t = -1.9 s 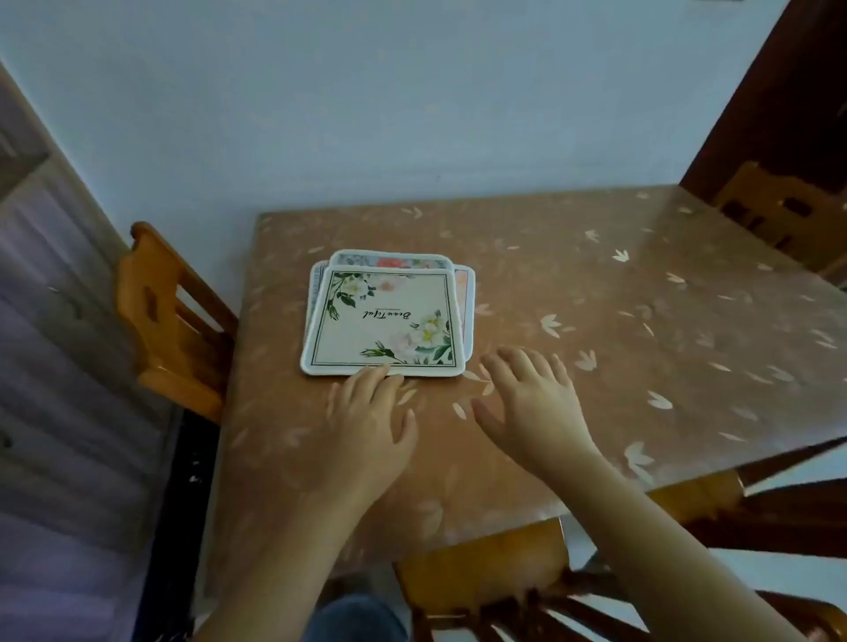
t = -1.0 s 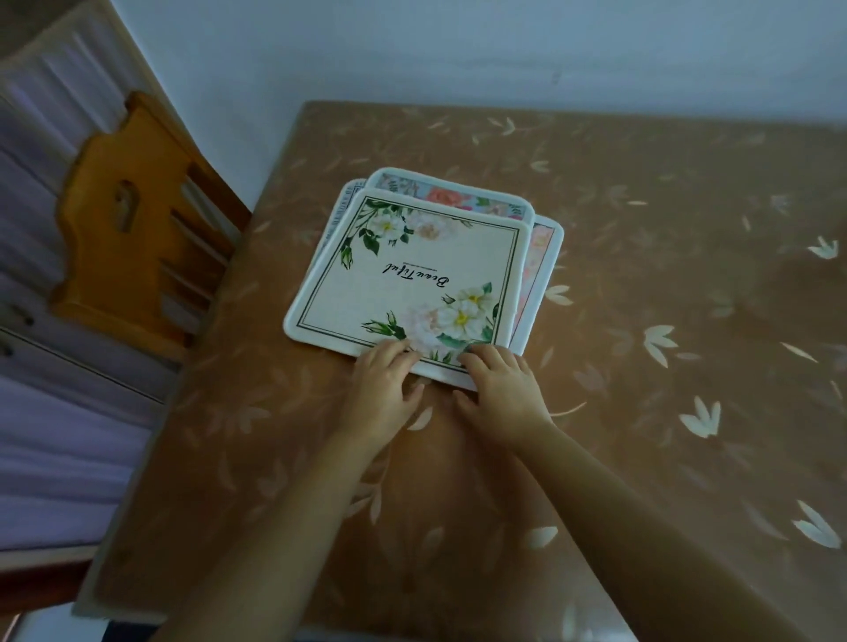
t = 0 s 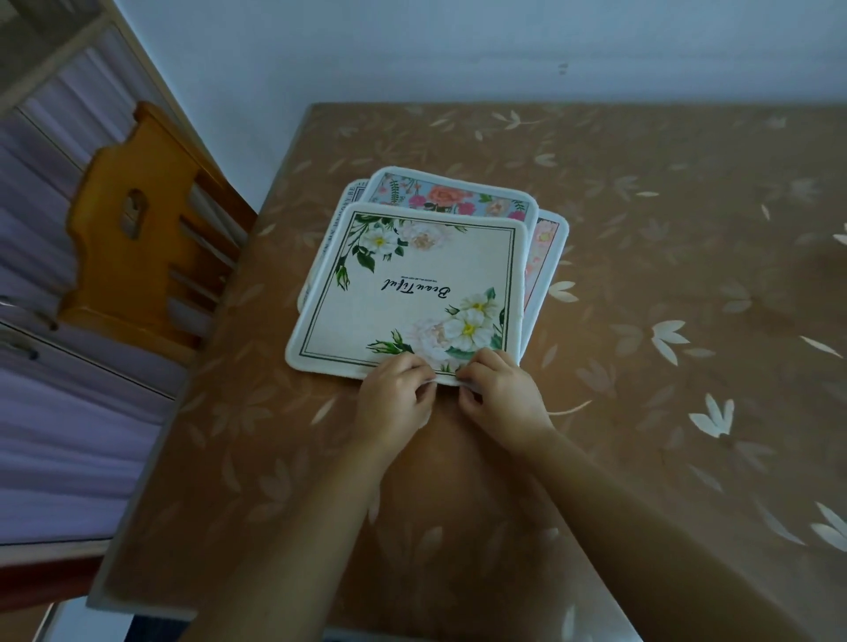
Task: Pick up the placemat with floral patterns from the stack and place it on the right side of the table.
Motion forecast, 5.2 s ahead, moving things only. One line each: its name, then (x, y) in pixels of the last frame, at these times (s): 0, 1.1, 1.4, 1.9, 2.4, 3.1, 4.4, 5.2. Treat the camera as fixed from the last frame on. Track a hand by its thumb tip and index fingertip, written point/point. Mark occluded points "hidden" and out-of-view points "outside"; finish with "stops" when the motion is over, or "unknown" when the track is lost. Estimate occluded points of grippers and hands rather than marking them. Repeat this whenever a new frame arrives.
white floral "Beautiful" placemat: (414, 289) (480, 490) (551, 494) (788, 471) outside outside outside outside
left hand: (430, 387)/(432, 379) (497, 600)/(501, 603) (599, 602)/(605, 608) outside outside outside outside outside
right hand: (464, 388)/(462, 380) (615, 623)/(606, 601) (718, 609)/(701, 584) outside outside outside outside outside

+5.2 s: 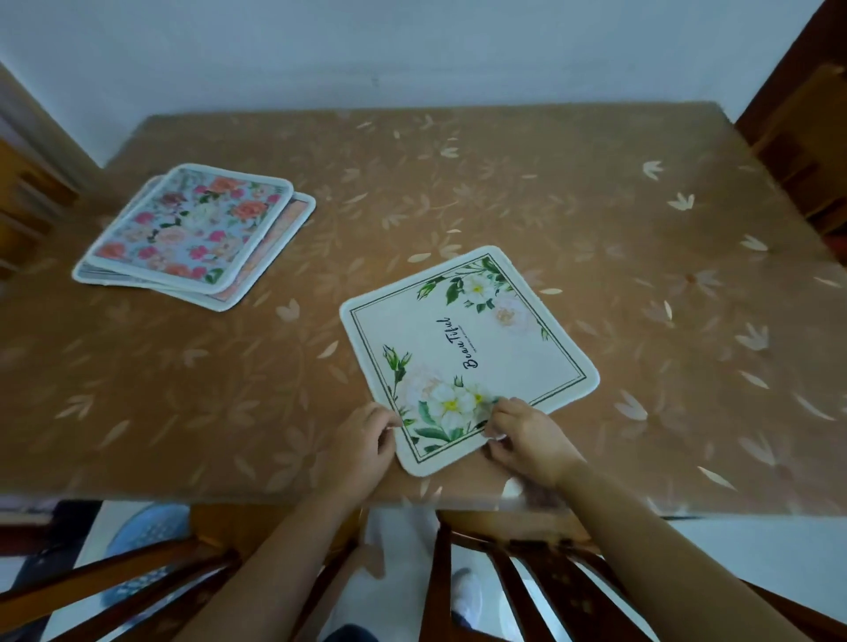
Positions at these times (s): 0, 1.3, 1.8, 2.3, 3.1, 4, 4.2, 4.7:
white floral "Beautiful" placemat: (462, 345) (476, 341) (497, 337) (498, 336) (464, 341) (467, 343) (478, 360) (482, 359)
left hand: (392, 428)/(400, 422) (417, 434)/(422, 433) (464, 429)/(464, 418) (542, 459)/(547, 448) (419, 457)/(419, 459) (446, 472)/(446, 465) (408, 474)/(409, 470) (426, 471)/(425, 463)
right hand: (497, 439)/(496, 438) (528, 434)/(527, 425) (539, 445)/(537, 431) (574, 456)/(578, 441) (507, 440)/(508, 421) (505, 433)/(508, 430) (480, 455)/(478, 452) (541, 472)/(535, 452)

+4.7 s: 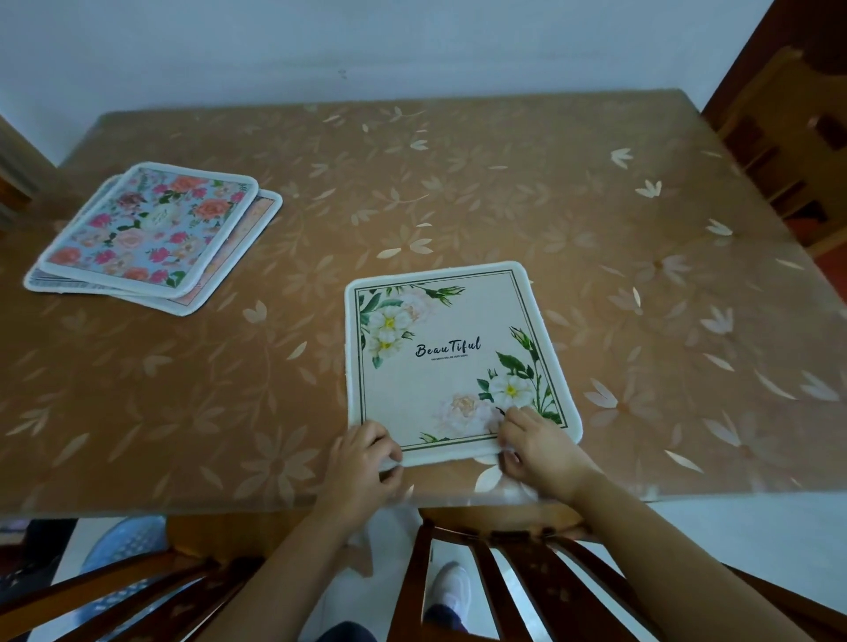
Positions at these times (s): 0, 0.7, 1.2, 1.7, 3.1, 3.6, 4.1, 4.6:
white floral "Beautiful" placemat: (453, 353) (522, 346) stops
left hand: (399, 470)/(398, 461) (473, 447)/(473, 442) (455, 452)/(458, 455) (461, 444)/(461, 442) (462, 459)/(459, 431) (459, 458)/(463, 437) stops
right hand: (514, 465)/(507, 445) (590, 453)/(588, 444) (595, 448)/(590, 444) (592, 446)/(590, 442) (589, 457)/(593, 409) (589, 458)/(594, 419) stops

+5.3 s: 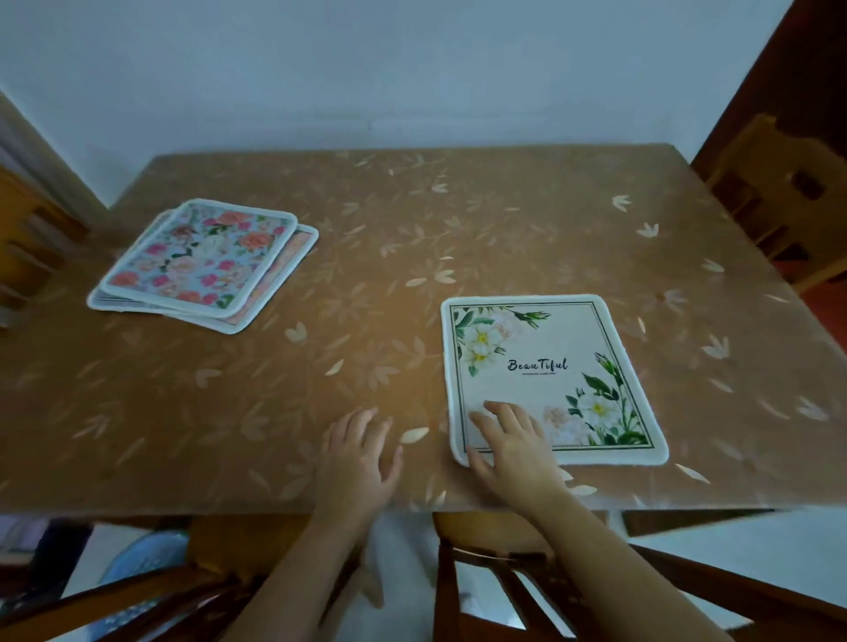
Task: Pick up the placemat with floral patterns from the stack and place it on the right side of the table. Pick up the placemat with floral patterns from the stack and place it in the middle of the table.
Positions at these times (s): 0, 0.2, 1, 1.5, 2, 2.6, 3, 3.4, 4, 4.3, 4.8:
light blue placemat with pink roses: (208, 252) (208, 252) (208, 252) (208, 252) (208, 252) (206, 253) (209, 253) (205, 252) (188, 292) (190, 329) (215, 389)
left hand: (395, 451)/(386, 428) (324, 447)/(317, 422) (63, 458)/(62, 427) (61, 408)/(59, 381) (105, 346)/(109, 326) (146, 312)/(146, 298) (159, 308)/(160, 290) (158, 302)/(159, 297) (151, 356)/(149, 350) (135, 411)/(134, 402) (143, 492)/(147, 485)
right hand: (473, 451)/(477, 419) (406, 443)/(412, 407) (139, 443)/(152, 404) (113, 387)/(131, 359) (154, 338)/(164, 313) (170, 309)/(180, 292) (171, 309)/(180, 296) (169, 303)/(176, 298) (174, 352)/(174, 344) (180, 399)/(178, 386) (201, 482)/(207, 464)

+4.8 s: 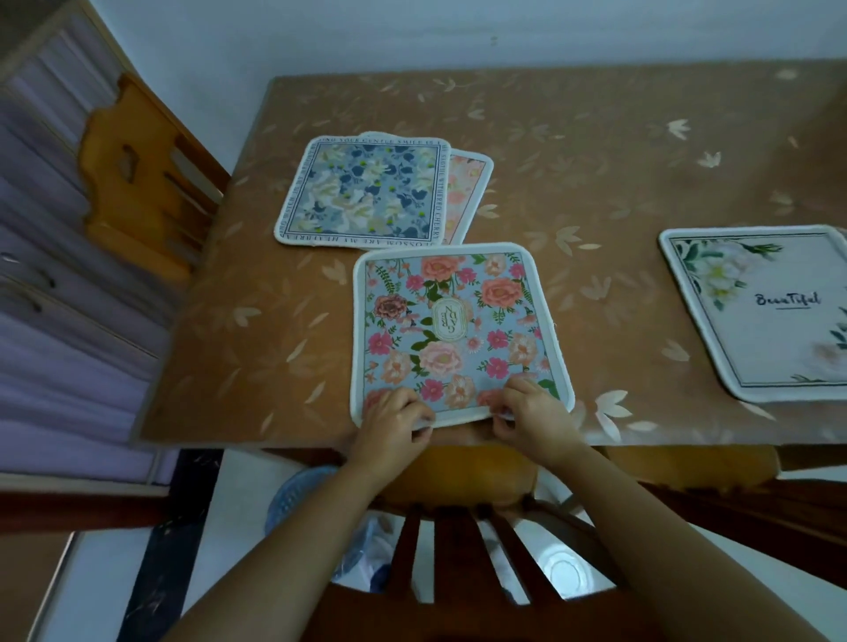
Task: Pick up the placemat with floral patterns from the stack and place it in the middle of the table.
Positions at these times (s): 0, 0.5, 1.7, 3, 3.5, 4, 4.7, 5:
light blue placemat with pink roses: (451, 324) (476, 347) (475, 338) (496, 334) (509, 336) (472, 352) (471, 351) (455, 363)
left hand: (428, 425)/(428, 418) (438, 456)/(434, 442) (438, 447)/(436, 445) (456, 438)/(461, 426) (473, 414)/(476, 409) (504, 431)/(506, 428) (432, 452)/(439, 444) (482, 472)/(485, 467)
right hand: (494, 415)/(488, 397) (524, 443)/(517, 424) (537, 432)/(539, 419) (530, 442)/(528, 433) (594, 430)/(596, 421) (613, 404)/(596, 384) (530, 435)/(526, 429) (556, 410)/(546, 407)

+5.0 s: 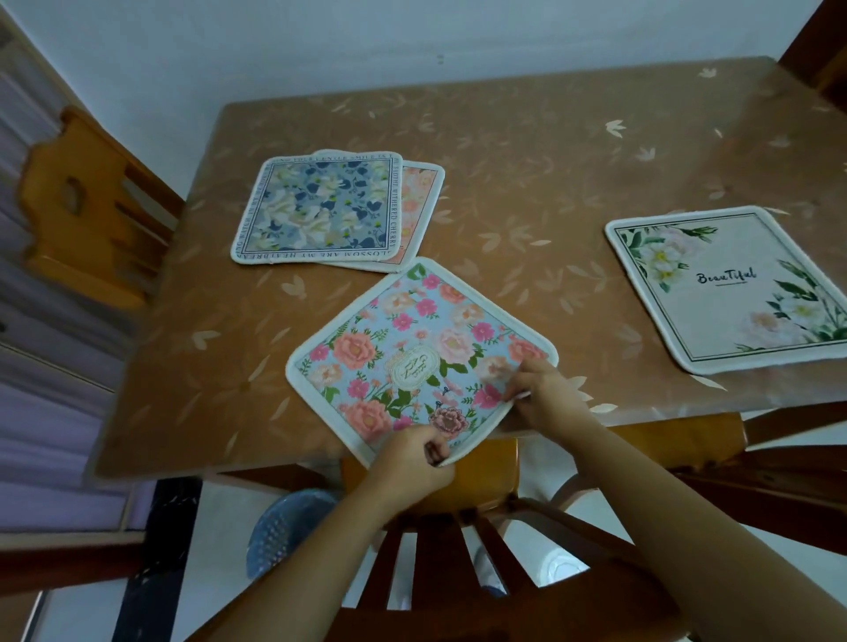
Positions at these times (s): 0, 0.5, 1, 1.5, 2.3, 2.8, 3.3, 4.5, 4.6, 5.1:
light blue placemat with pink roses: (417, 364) (433, 351) (448, 347) (449, 348) (435, 355) (431, 343) (430, 340) stops
left hand: (448, 468)/(450, 462) (502, 441)/(499, 429) (421, 437)/(420, 430) (415, 436)/(407, 419) (403, 443)/(404, 441) (404, 437)/(402, 429) (396, 435)/(392, 429) (352, 324)/(347, 313) (348, 308)/(343, 298) (348, 286)/(343, 279)
right hand: (517, 400)/(507, 398) (518, 411)/(519, 405) (542, 395)/(540, 386) (456, 448)/(458, 402) (480, 447)/(476, 423) (488, 428)/(490, 415) (488, 426)/(490, 416) (430, 323)/(428, 308) (417, 305)/(415, 290) (390, 258)/(390, 244)

